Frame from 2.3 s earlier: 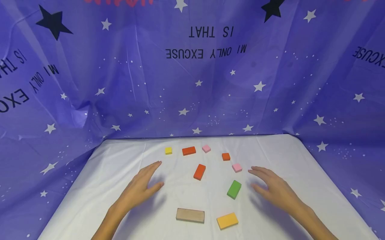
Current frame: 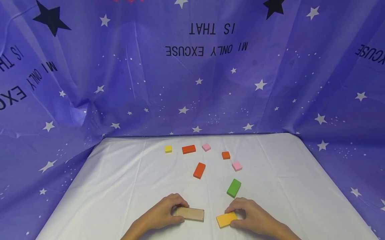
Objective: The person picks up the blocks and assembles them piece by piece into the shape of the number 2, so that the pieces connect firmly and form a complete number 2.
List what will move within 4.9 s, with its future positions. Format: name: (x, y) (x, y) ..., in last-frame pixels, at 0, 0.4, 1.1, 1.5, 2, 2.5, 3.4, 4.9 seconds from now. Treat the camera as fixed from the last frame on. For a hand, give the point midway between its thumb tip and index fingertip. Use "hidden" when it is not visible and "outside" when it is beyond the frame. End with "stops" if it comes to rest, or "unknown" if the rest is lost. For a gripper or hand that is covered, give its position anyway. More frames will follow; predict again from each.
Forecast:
long natural wooden block: (190, 213) (190, 213) (190, 201) (190, 195) stops
yellow rectangular block: (227, 219) (227, 219) (227, 219) (227, 219) (227, 219) (226, 217) (218, 197) (213, 194)
left hand: (185, 216) (185, 215) (185, 202) (185, 197) stops
right hand: (226, 221) (227, 221) (226, 221) (227, 221) (227, 221) (225, 220) (218, 200) (212, 197)

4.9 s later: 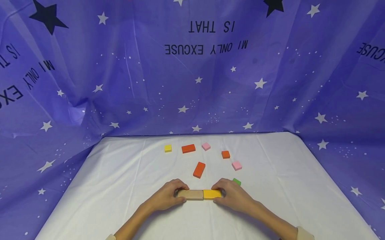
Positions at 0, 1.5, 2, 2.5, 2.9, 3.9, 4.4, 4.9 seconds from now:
left hand: (185, 197) (186, 197) (187, 193) (188, 176) (194, 169) (197, 171) (196, 172) (194, 175)
right hand: (212, 197) (199, 197) stops

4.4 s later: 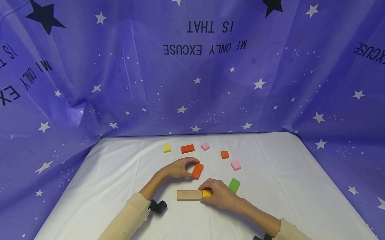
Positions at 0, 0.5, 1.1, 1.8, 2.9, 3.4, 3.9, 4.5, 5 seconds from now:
red-orange rectangular block: (197, 171) (195, 175) (192, 180) stops
left hand: (195, 172) (193, 175) (190, 181) (189, 182) (190, 182) (191, 181) (189, 179) (188, 189) (188, 193)

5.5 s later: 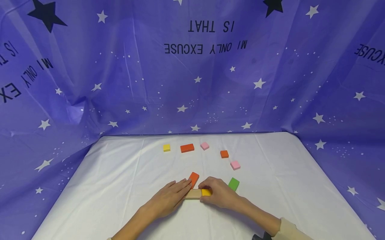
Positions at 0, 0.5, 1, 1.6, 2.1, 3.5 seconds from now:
green rectangular block: (233, 185) (233, 185) (233, 185) (232, 186) (231, 186) (217, 172)
right hand: (199, 195) (214, 183) (229, 184) (231, 188) (231, 189) (216, 174)

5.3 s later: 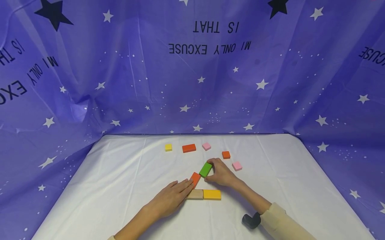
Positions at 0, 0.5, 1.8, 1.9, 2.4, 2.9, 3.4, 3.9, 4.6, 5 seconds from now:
right hand: (205, 172) (203, 171) (202, 170) (202, 170) (209, 166) (228, 164) (241, 168) (241, 172) (237, 169) (234, 166)

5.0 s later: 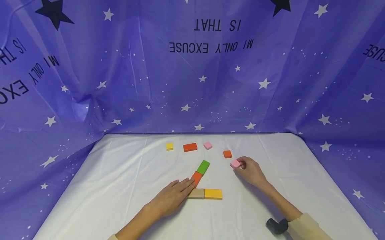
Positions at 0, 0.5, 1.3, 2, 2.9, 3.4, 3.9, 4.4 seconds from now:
small pink square block: (235, 164) (225, 158) (213, 154) (209, 155) stops
right hand: (235, 166) (226, 159) (214, 155) (209, 156) stops

